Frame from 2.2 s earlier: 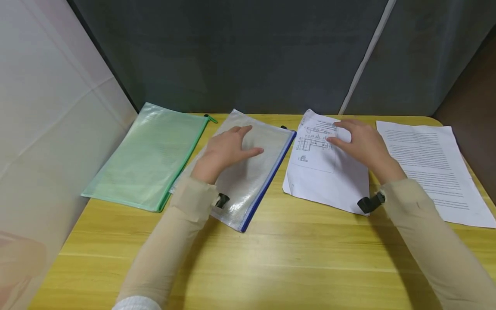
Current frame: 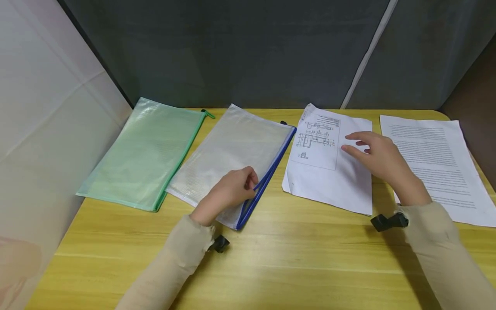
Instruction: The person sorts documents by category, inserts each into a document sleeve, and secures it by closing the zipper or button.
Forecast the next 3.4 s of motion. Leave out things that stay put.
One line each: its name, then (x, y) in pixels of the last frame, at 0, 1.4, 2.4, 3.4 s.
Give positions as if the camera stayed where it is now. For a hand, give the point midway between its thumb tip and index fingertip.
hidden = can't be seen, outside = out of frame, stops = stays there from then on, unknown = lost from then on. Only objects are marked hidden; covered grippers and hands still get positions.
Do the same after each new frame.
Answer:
clear document sleeve with blue zipper: (233, 162) (226, 158) stops
papers with technical drawing: (329, 159) (331, 158) (340, 150) (347, 167)
left hand: (244, 188) (237, 178) (229, 175) (227, 174)
right hand: (331, 143) (355, 174) (369, 164) (385, 168)

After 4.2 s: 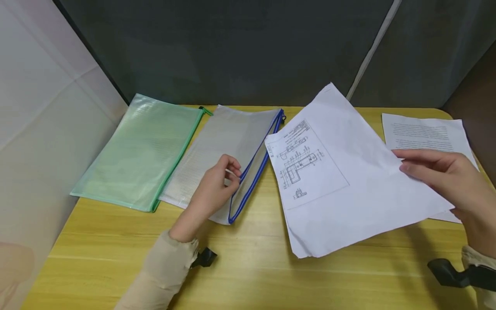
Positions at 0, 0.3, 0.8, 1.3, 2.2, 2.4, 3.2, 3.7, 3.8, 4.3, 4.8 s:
clear document sleeve with blue zipper: (222, 156) (223, 156) (221, 155) (225, 143) (227, 146) (227, 146) (229, 150) stops
papers with technical drawing: (345, 177) (345, 176) (355, 168) (354, 168) (350, 158) (354, 152) (334, 145) (318, 146) (318, 147) (311, 157) (310, 152)
left hand: (228, 174) (228, 174) (227, 171) (232, 159) (241, 163) (242, 164) (249, 166) (250, 166) (251, 166) (255, 172) (254, 176)
right hand: (384, 162) (386, 162) (396, 163) (394, 163) (390, 147) (395, 143) (370, 146) (353, 152) (352, 153) (338, 158) (330, 165)

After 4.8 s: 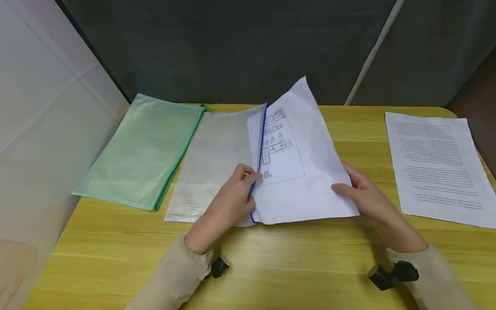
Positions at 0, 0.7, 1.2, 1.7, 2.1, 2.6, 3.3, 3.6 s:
papers with technical drawing: (298, 158) (295, 157) (301, 153) (299, 151) (295, 150) (292, 154) (287, 156) (286, 156)
left hand: (245, 184) (247, 190) (248, 187) (249, 187) (246, 200) (244, 201) (250, 196) (253, 192)
right hand: (319, 171) (313, 175) (317, 172) (315, 168) (313, 162) (309, 168) (301, 175) (300, 175)

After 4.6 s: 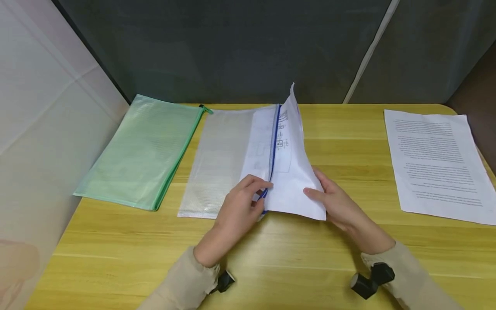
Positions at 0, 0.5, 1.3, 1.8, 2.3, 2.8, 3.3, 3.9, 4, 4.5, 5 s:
clear document sleeve with blue zipper: (231, 158) (234, 158) (241, 159) (243, 158) (244, 158) (246, 158) (251, 159) (248, 160) stops
papers with technical drawing: (279, 158) (278, 159) (270, 161) (269, 161) (265, 159) (261, 159) (256, 159) (249, 161) stops
left hand: (256, 192) (255, 191) (257, 195) (258, 194) (261, 194) (263, 194) (268, 196) (268, 195) (268, 195) (263, 195) (263, 196)
right hand: (292, 177) (292, 177) (292, 171) (297, 168) (291, 168) (287, 168) (283, 167) (274, 170) (274, 170) (282, 171) (286, 169)

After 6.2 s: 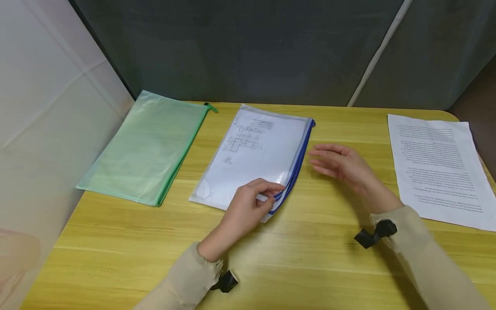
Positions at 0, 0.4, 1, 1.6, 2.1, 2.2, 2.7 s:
left hand: (267, 194) (267, 194) (267, 196) (265, 200) (262, 206) (264, 209) (272, 188)
right hand: (305, 150) (309, 129) (301, 116) (306, 118) stops

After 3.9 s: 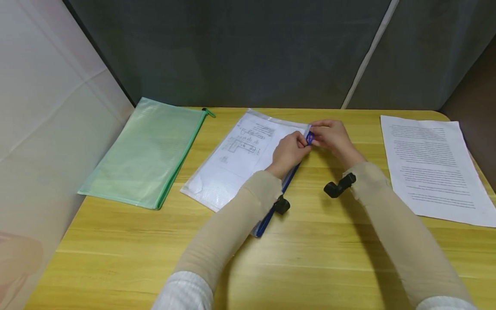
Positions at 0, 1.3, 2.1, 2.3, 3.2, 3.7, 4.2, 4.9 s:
left hand: (296, 147) (290, 156) (278, 172) (275, 177) (257, 206) (247, 223) (237, 236) (230, 259)

